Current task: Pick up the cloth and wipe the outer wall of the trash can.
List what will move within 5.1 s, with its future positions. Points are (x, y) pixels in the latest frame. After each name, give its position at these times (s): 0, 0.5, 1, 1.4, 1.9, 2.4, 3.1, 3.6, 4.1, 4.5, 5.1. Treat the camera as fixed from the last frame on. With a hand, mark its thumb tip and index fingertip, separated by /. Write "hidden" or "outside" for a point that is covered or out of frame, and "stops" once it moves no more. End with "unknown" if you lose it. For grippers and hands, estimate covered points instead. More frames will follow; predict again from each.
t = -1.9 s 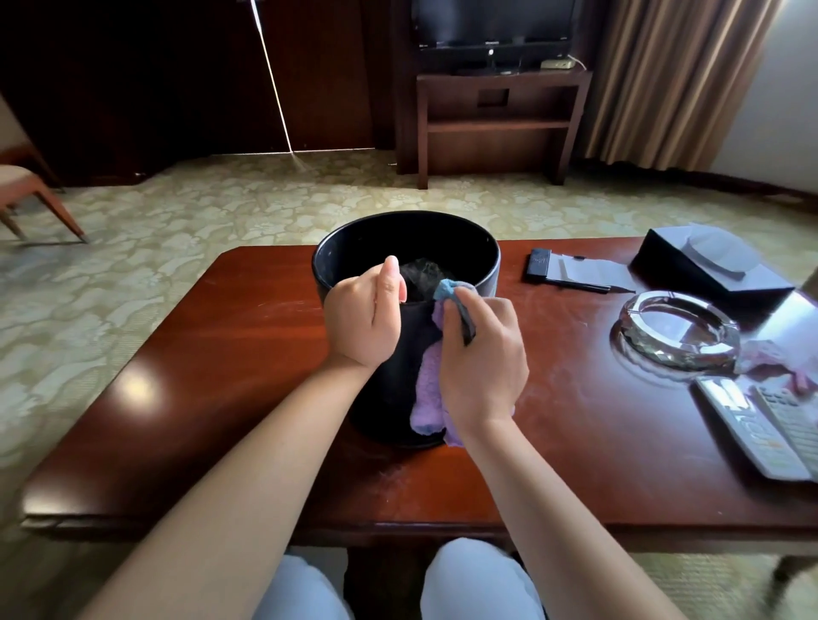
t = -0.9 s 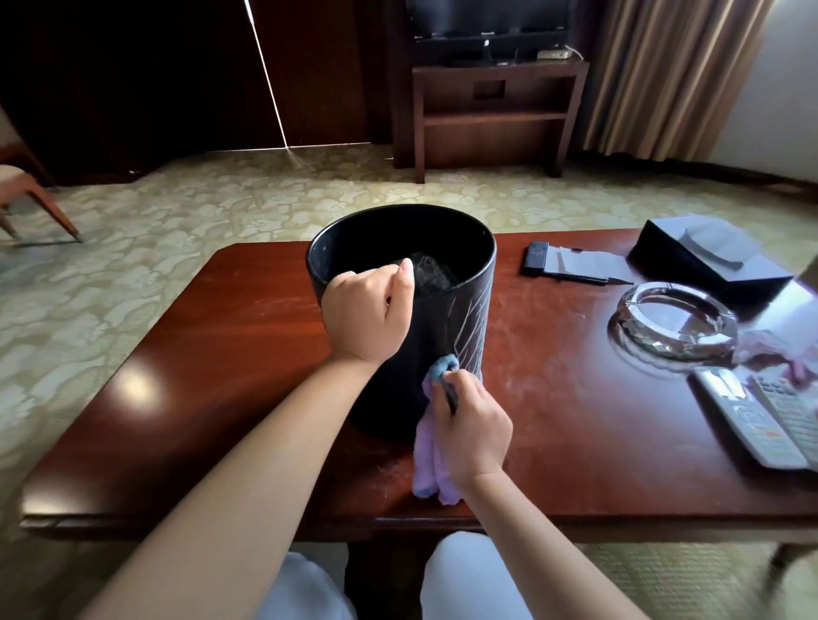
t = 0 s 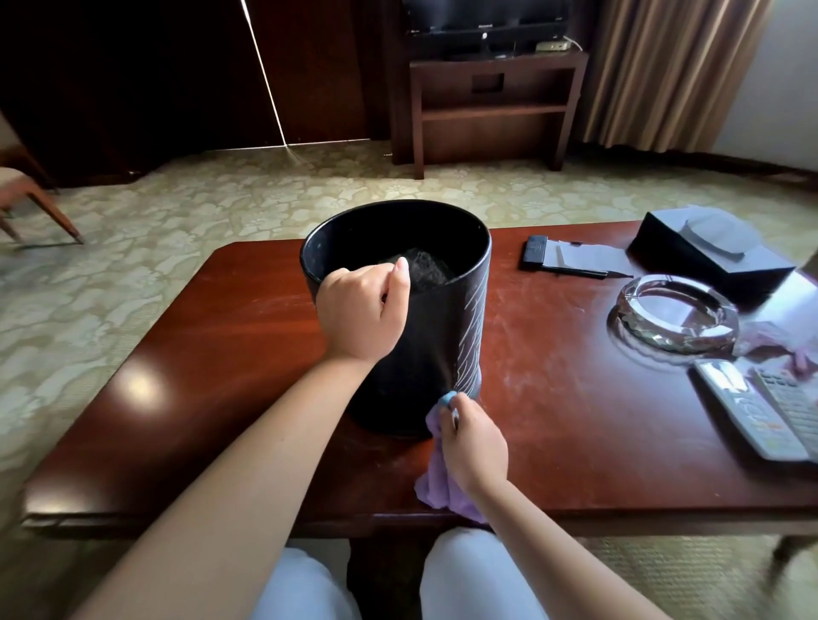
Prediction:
purple and blue cloth: (440, 473) (439, 467) (446, 459) (442, 461) (467, 433) (466, 444) (447, 465) (428, 488) (422, 495) (485, 483) (478, 466)
left hand: (394, 256)/(389, 301) (395, 257)/(388, 302) (396, 259)/(387, 302) (396, 261)/(385, 299) (386, 262)/(392, 296) (391, 265)/(380, 305) (395, 268)/(381, 305) (400, 275)/(393, 301) stops
right hand: (448, 410)/(446, 416) (456, 418)/(455, 421) (467, 410)/(467, 416) (467, 410)/(467, 419) (398, 391)/(387, 382) (397, 423)/(379, 405) (467, 411)/(465, 407) (447, 426)/(447, 427) (407, 479)/(403, 473) (458, 440)/(455, 449) (435, 445)/(432, 453)

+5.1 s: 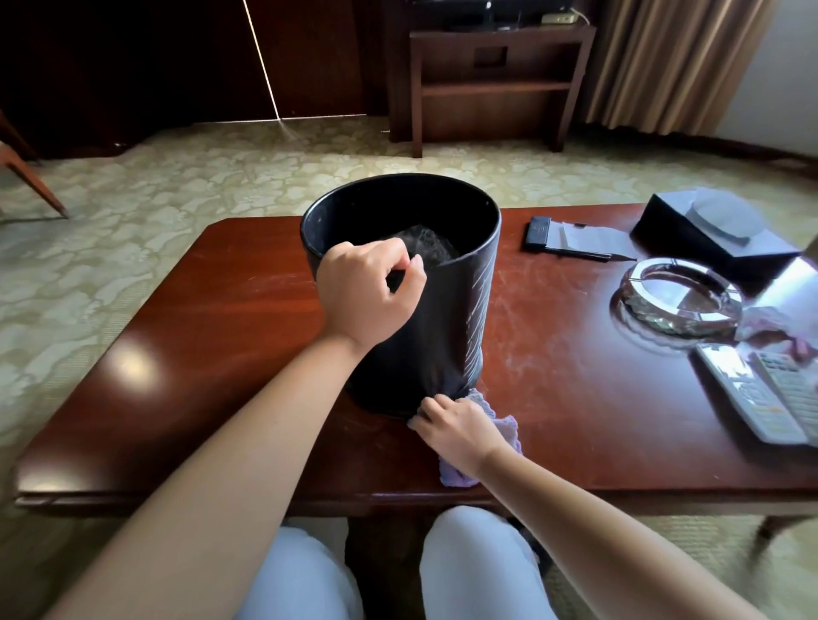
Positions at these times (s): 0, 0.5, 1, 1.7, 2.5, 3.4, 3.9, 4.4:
purple and blue cloth: (479, 447) (478, 440) (452, 467) (449, 450) (433, 464) (429, 422) (430, 414) (436, 431)
left hand: (411, 251)/(396, 278) (398, 250)/(384, 286) (390, 246)/(375, 285) (402, 242)/(391, 284) stops
right hand: (436, 426)/(433, 434) (485, 385)/(486, 392) (461, 403)/(461, 409) (474, 388)/(472, 390) (450, 401)/(450, 409) (451, 363)/(454, 370) (444, 353)/(448, 358) (449, 372)/(452, 374)

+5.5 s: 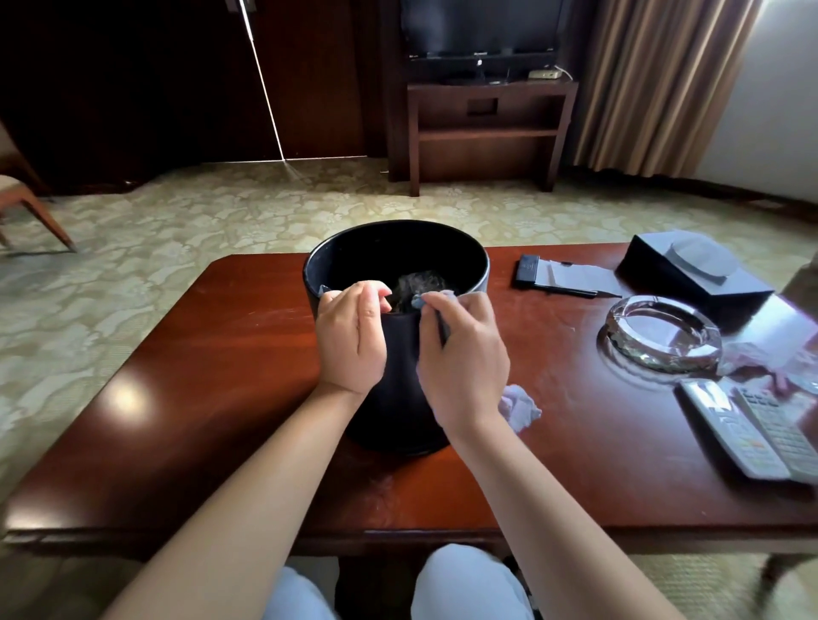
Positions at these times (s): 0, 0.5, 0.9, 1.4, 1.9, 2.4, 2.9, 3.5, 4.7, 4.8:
purple and blue cloth: (514, 407) (492, 425) (421, 417) (430, 420) (434, 423) (417, 479) (419, 472) (408, 487) (425, 483) (425, 483)
left hand: (358, 287)/(386, 293) (355, 284)/(382, 292) (355, 282)/(383, 292) (369, 283)/(388, 308) (392, 287)/(384, 325) stops
right hand: (430, 300)/(419, 293) (415, 311)/(405, 301) (445, 313)/(434, 295) (457, 307)/(448, 289) (461, 346)/(464, 325) (455, 434)/(453, 422) (457, 435)/(449, 422) (447, 453)/(446, 428) (471, 430)/(475, 405) (468, 433)/(472, 406)

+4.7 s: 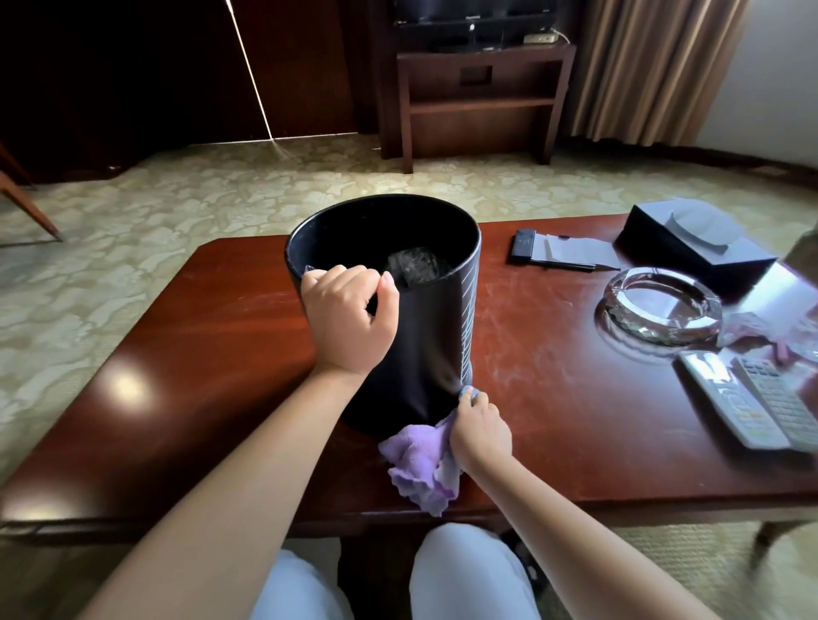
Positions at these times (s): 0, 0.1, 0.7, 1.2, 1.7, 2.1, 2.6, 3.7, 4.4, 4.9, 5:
purple and blue cloth: (422, 463) (421, 463) (420, 470) (409, 489) (416, 480) (411, 482) (408, 484) (415, 475) (419, 437) (424, 425) (425, 433)
left hand: (381, 267)/(371, 305) (381, 267)/(371, 305) (379, 267)/(371, 306) (379, 266)/(369, 306) (379, 270)/(368, 308) (361, 268)/(351, 302) (386, 267)/(379, 304) (379, 268)/(373, 309) stops
right hand: (467, 409)/(470, 384) (463, 413)/(468, 386) (466, 406)/(470, 386) (448, 434)/(450, 419) (462, 412)/(460, 413) (450, 414)/(459, 395) (451, 413)/(452, 416) (448, 396)/(439, 412) (444, 353)/(429, 359) (443, 354)/(430, 359) (441, 368)/(432, 381)

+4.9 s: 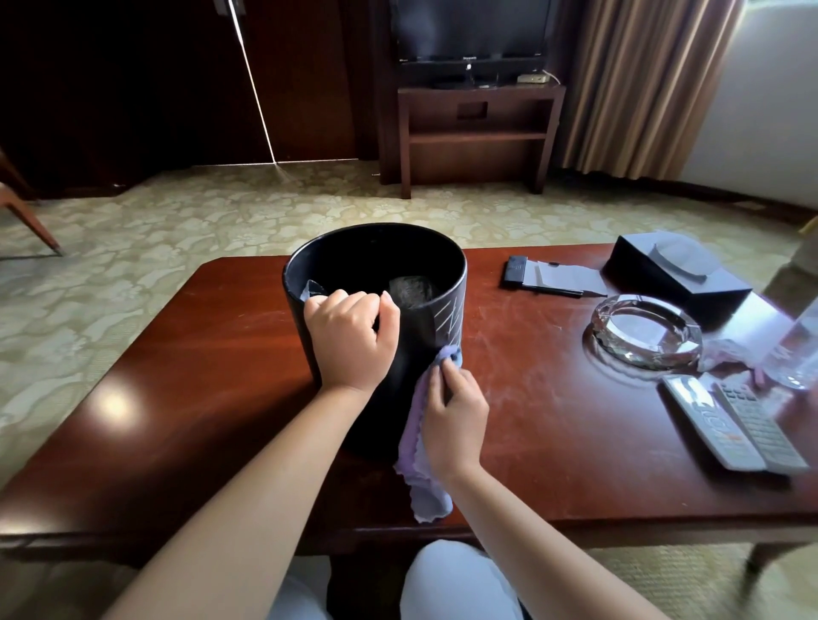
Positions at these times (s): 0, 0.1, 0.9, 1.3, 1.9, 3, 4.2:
purple and blue cloth: (418, 441) (418, 449) (422, 391) (403, 402) (413, 396) (416, 383) (435, 381)
left hand: (378, 288)/(372, 329) (378, 289)/(372, 328) (363, 287)/(371, 318) (358, 289)/(369, 309) (357, 289)/(368, 307) (368, 293)/(374, 309) (371, 294)/(375, 312)
right hand: (437, 372)/(424, 377) (435, 386)/(426, 398) (431, 332)/(434, 296) (414, 345)/(405, 307) (426, 333)/(421, 301) (431, 332)/(450, 284) (452, 315)/(466, 292)

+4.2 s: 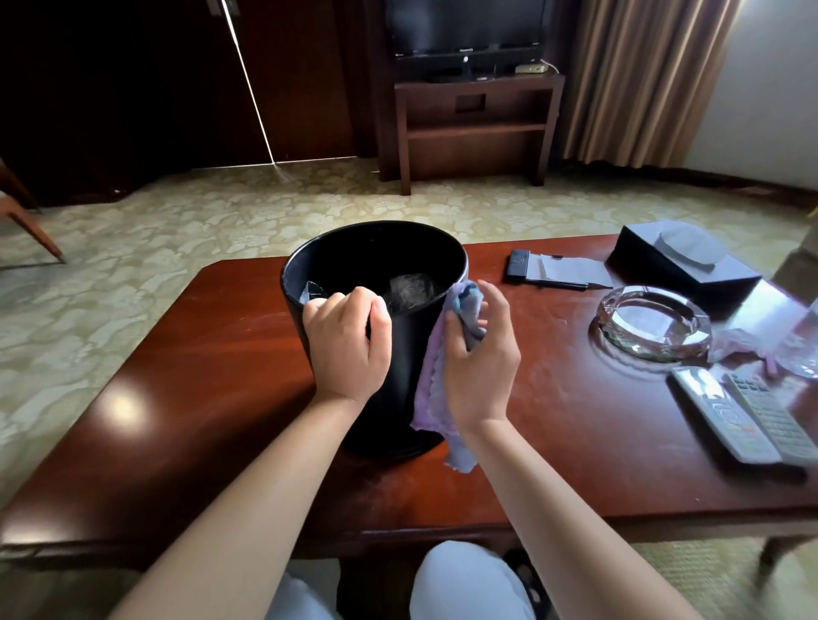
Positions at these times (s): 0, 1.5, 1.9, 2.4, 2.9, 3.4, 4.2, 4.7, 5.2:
purple and blue cloth: (438, 381) (428, 469) (425, 477) (437, 453) (434, 468) (415, 494) (431, 472) (392, 502) (415, 485)
black trash can: (381, 336) (383, 332) (383, 333) (386, 329) (389, 328) (390, 329) (388, 328) (386, 331) (405, 326)
left hand: (370, 295)/(375, 312) (370, 294)/(371, 317) (410, 292)/(407, 324) (422, 292)/(421, 321) (421, 291)/(418, 319) stops
right hand: (454, 314)/(467, 289) (459, 416)/(454, 416) (452, 430)/(450, 429) (466, 403)/(463, 402) (462, 413)/(460, 415) (442, 436)/(441, 439) (463, 412)/(459, 415) (423, 440)/(420, 444) (457, 427)/(458, 429)

